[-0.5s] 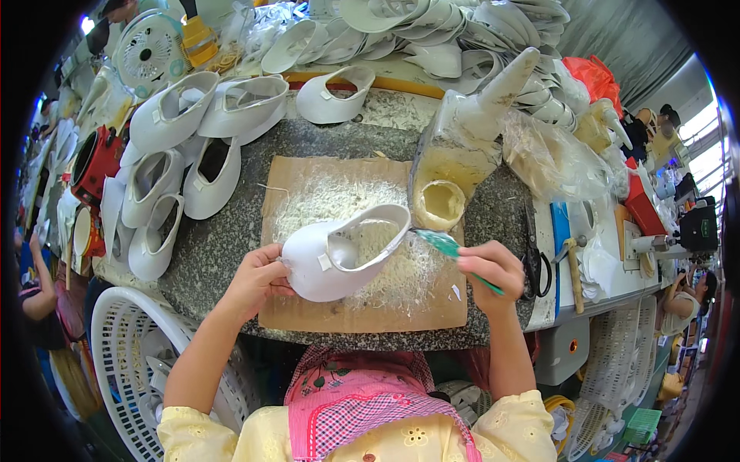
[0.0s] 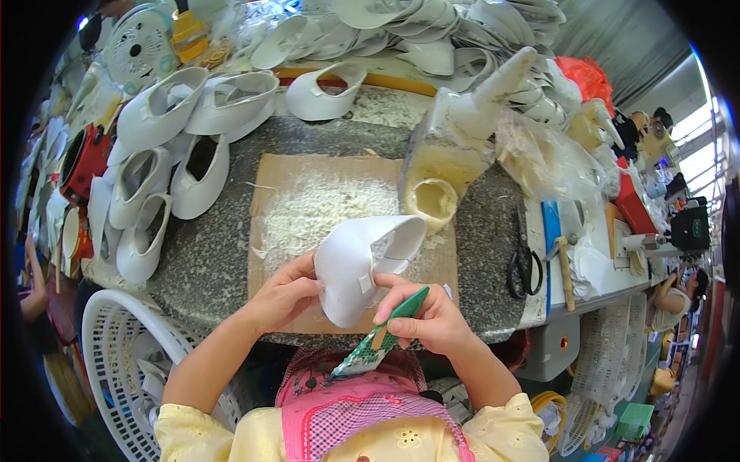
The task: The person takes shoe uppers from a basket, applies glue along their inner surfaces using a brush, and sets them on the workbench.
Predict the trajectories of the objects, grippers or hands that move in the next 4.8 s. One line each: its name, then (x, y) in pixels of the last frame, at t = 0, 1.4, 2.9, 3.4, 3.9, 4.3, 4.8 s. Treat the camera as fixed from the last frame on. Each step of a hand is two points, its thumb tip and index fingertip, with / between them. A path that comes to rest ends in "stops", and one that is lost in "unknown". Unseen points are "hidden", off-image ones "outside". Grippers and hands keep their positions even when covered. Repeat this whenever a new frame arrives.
white shoe upper: (361, 263) (355, 198) (313, 228) (309, 241) (306, 242) (307, 246) (300, 227)
green-handled glue brush: (384, 331) (370, 243) (357, 229) (332, 243) (310, 258) (302, 266) (384, 263)
left hand: (322, 287)/(339, 259) (322, 197)/(336, 185) (327, 301)/(336, 282) (290, 304)/(297, 281) (289, 313)/(297, 292) (294, 322)/(301, 304) (279, 281)/(282, 273)
right hand: (390, 332)/(382, 322) (381, 251)/(376, 243) (360, 216)/(362, 209) (342, 243)/(338, 236) (327, 263)/(311, 263) (325, 276)/(306, 275) (388, 264)/(384, 256)

